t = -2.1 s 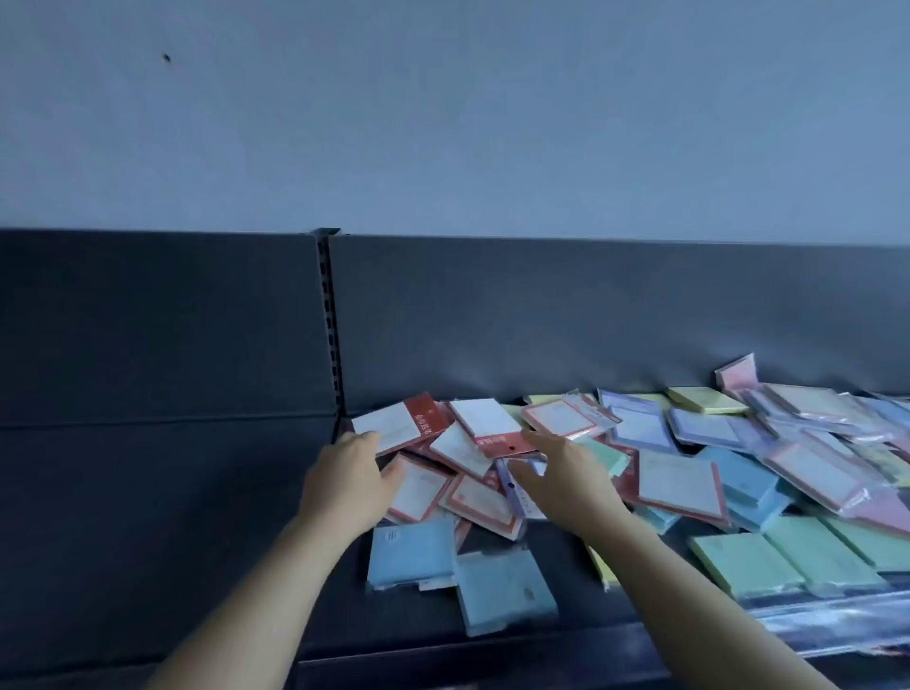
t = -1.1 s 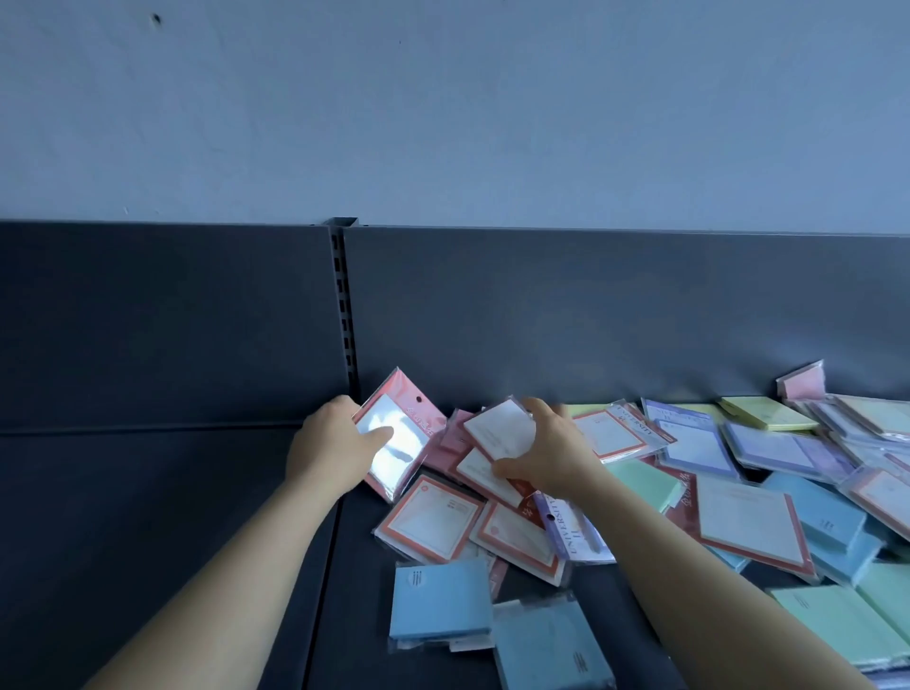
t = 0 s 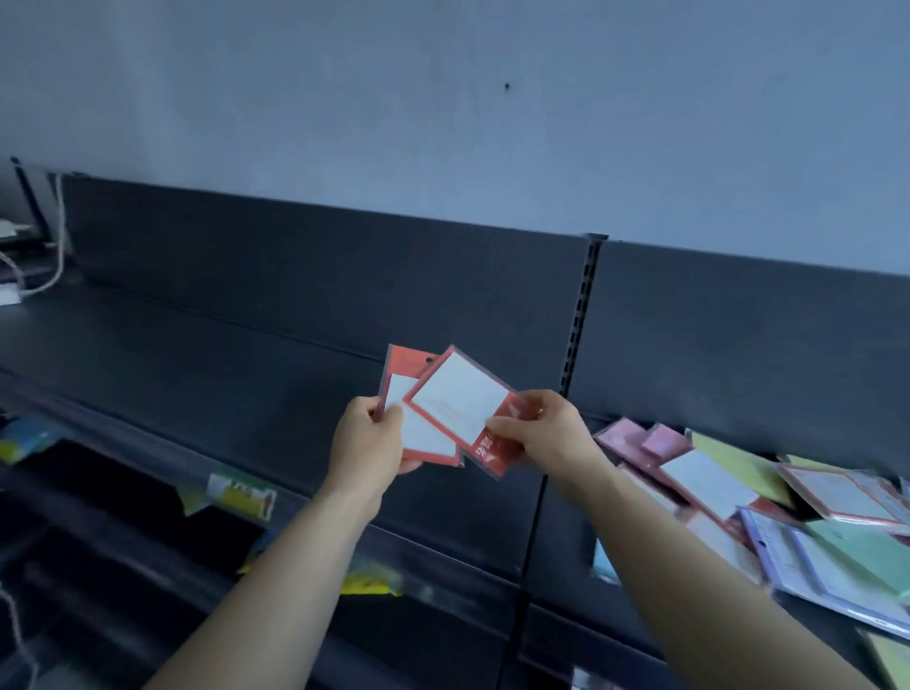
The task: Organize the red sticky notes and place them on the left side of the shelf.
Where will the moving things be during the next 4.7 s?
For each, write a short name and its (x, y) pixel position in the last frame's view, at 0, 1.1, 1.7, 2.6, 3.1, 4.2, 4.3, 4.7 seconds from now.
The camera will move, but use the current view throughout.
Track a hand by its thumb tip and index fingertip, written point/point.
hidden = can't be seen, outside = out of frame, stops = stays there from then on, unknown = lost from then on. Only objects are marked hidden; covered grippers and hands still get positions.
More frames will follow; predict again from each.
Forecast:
white sticky note pack with dark red header: (412, 413) (76, 330) (53, 327) (41, 321) stops
white sticky note pack with dark red header: (466, 407) (130, 327) (73, 312) (59, 311) stops
left hand: (395, 398)/(396, 398) (55, 327)/(65, 322) (36, 318)/(44, 315) (72, 297)/(86, 294) (160, 314)/(180, 304) (518, 421)/(522, 416) (552, 431)/(553, 429) (684, 459)/(652, 459)
right hand: (485, 424)/(506, 403) (145, 331)/(181, 331) (95, 321)/(115, 323) (121, 311)/(151, 315) (191, 332)/(226, 320) (577, 486)/(618, 482) (618, 499)/(662, 491) (790, 533)/(818, 527)

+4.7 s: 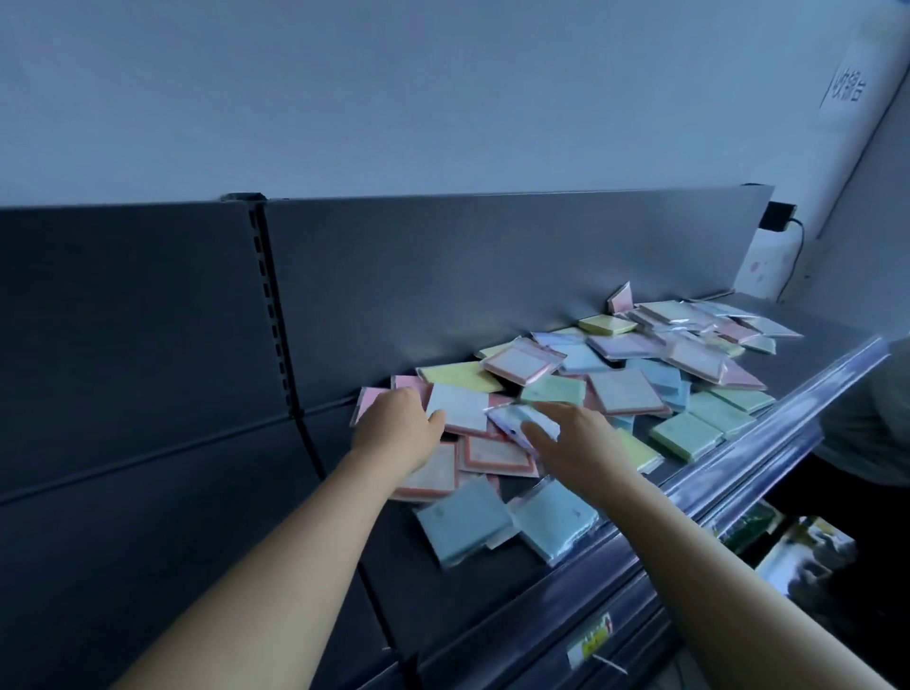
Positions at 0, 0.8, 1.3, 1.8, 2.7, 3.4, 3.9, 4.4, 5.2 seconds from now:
white sticky note pack with dark red header: (461, 407) (443, 380) (427, 359) (328, 384) hidden hidden hidden hidden hidden
red-bordered University sticky note pack: (522, 363) (502, 360) (475, 370) (392, 380) outside hidden hidden hidden hidden
left hand: (437, 406)/(413, 421) (422, 371)/(419, 377) (453, 369)/(415, 359) (331, 403)/(318, 388) unknown
right hand: (528, 420)/(532, 402) (507, 376)/(515, 365) (492, 391)/(499, 348) (417, 393)/(416, 353) outside unknown

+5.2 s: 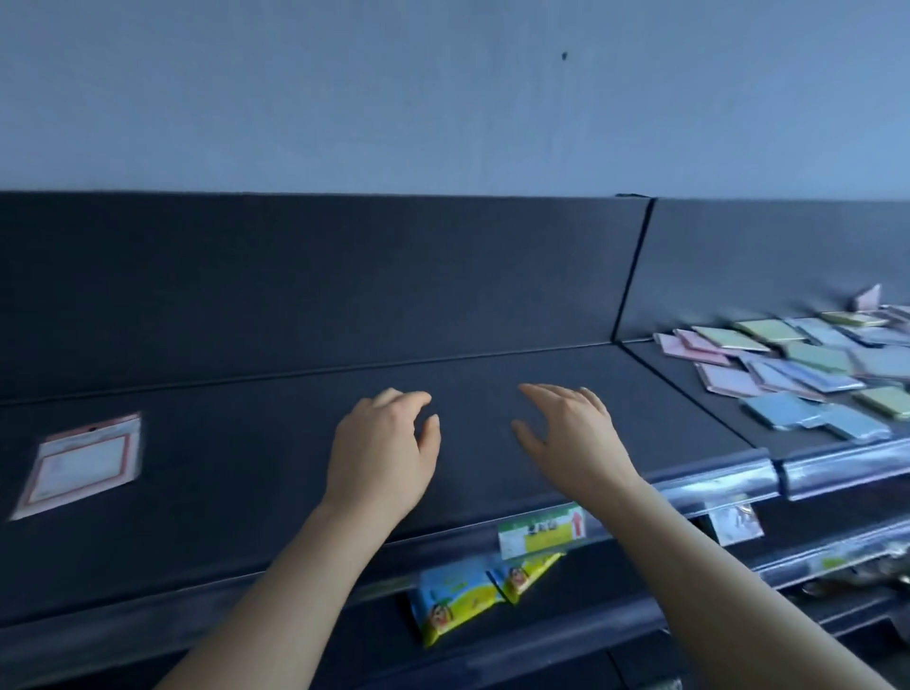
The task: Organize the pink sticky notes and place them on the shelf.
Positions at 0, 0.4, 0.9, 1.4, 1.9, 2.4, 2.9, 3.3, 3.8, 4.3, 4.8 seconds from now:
red-bordered University sticky note pack: (728, 380) (728, 380) (728, 380) (734, 381) (731, 378) (729, 362) (704, 351) (626, 367) (337, 453) (117, 483) (42, 465)
red-bordered University sticky note pack: (772, 376) (772, 376) (772, 376) (769, 374) (760, 366) (748, 367) (700, 339) (602, 348) (373, 402) (221, 429) (158, 427)
left hand: (432, 408)/(430, 387) (630, 398)/(618, 380) (703, 360)/(690, 361) (746, 384)/(696, 361) (736, 379)/(699, 369) (748, 360)/(696, 341) (687, 346)/(678, 332) (595, 366)/(609, 361) (294, 458)/(286, 445) (71, 495)/(47, 460) (2, 464)/outside
right hand: (514, 416)/(520, 380) (724, 427)/(722, 405) (802, 385)/(800, 377) (773, 386)/(776, 380) (793, 389)/(783, 389) (779, 379)/(762, 372) (737, 344)/(735, 327) (648, 349)/(636, 331) (421, 399)/(416, 374) (252, 420)/(253, 394) (173, 412)/(179, 391)

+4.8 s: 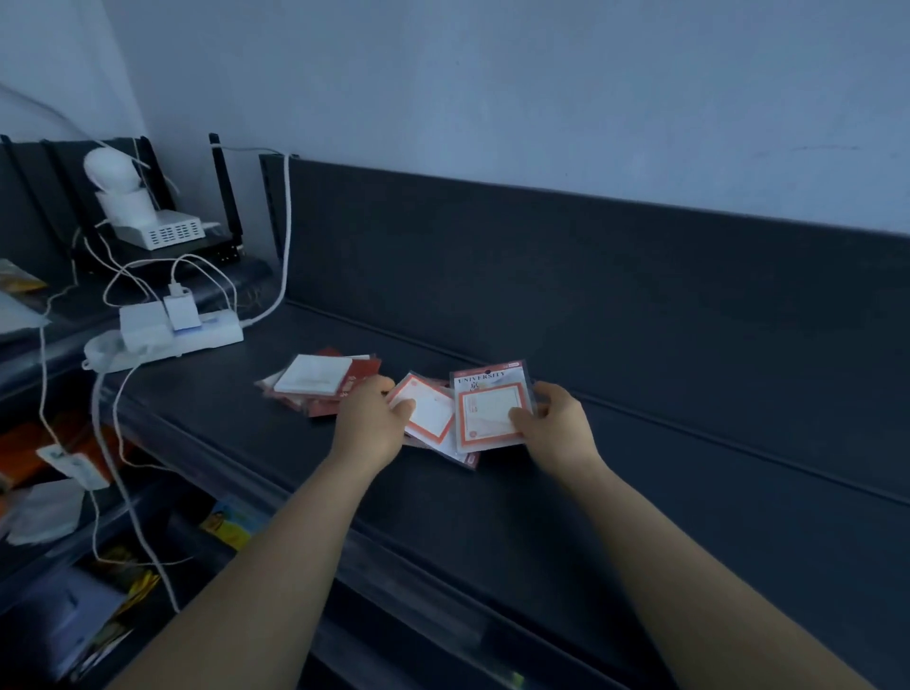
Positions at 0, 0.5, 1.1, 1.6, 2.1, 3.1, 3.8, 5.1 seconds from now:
red-bordered University sticky note pack: (428, 414) (410, 416) (394, 410) stops
red-bordered University sticky note pack: (492, 407) (458, 422) (444, 410) stops
pink sticky note pad: outside outside outside outside outside outside outside (737, 530)
pink sticky note pad: outside outside outside outside outside outside outside (813, 513)
left hand: (406, 399)/(401, 404) (398, 388)/(391, 402) (540, 459)/(535, 447) outside outside outside outside (673, 494)/(651, 477)
right hand: (521, 409)/(527, 388) (471, 422)/(481, 438) (644, 512)/(654, 494) outside unknown

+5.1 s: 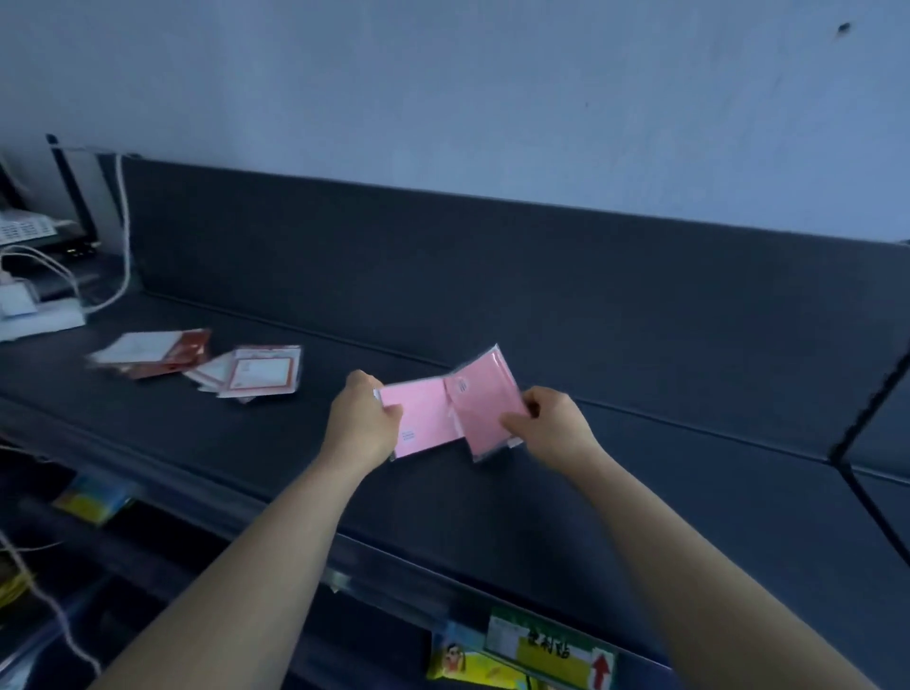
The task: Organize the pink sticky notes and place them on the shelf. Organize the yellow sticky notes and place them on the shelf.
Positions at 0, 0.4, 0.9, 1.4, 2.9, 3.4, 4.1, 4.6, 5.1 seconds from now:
pink sticky note pad: (419, 415) (343, 389) (306, 388) (290, 387) stops
pink sticky note pad: (485, 403) (402, 388) (343, 389) (329, 390) stops
left hand: (389, 399)/(379, 390) (325, 383)/(298, 375) (310, 379)/(298, 378) (300, 349)/(307, 356) outside outside outside outside outside
right hand: (509, 417)/(514, 418) (417, 395)/(425, 390) (351, 399)/(376, 404) (365, 384)/(389, 388) outside outside outside outside outside

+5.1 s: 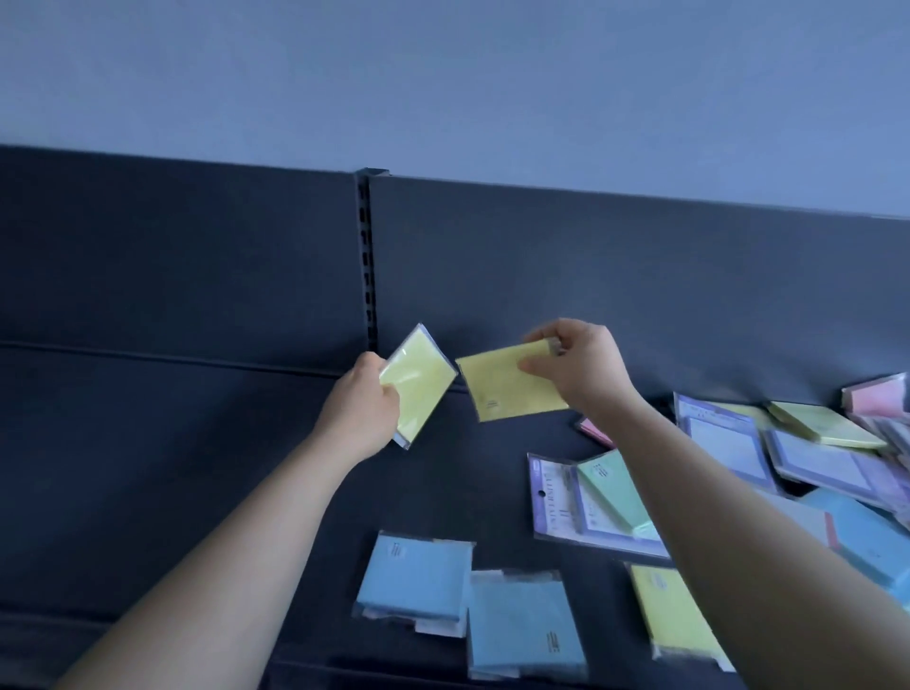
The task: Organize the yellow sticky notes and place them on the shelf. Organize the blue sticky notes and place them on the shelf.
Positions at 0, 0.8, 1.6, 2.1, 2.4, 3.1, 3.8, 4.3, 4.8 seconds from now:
yellow sticky note pad: (415, 383) outside outside outside outside outside hidden hidden hidden
yellow sticky note pad: (513, 380) outside outside outside stops
blue sticky note pad: (417, 579) (417, 579) (417, 579) (417, 579) (417, 579) (417, 579) (441, 571) (387, 500) (230, 440)
blue sticky note pad: (523, 625) (523, 625) (523, 625) (523, 625) (523, 625) (523, 625) (520, 618) (488, 559) (298, 463)
left hand: (379, 383)/(391, 378) outside outside outside outside (44, 447)/(96, 419) (422, 607)/(415, 535) (354, 492)/(387, 459) (201, 437)/(235, 403)
right hand: (521, 364)/(522, 346) (47, 369)/(45, 350) outside outside outside (144, 490)/(204, 444) (504, 632)/(568, 607) (499, 560)/(526, 498) (306, 464)/(313, 425)

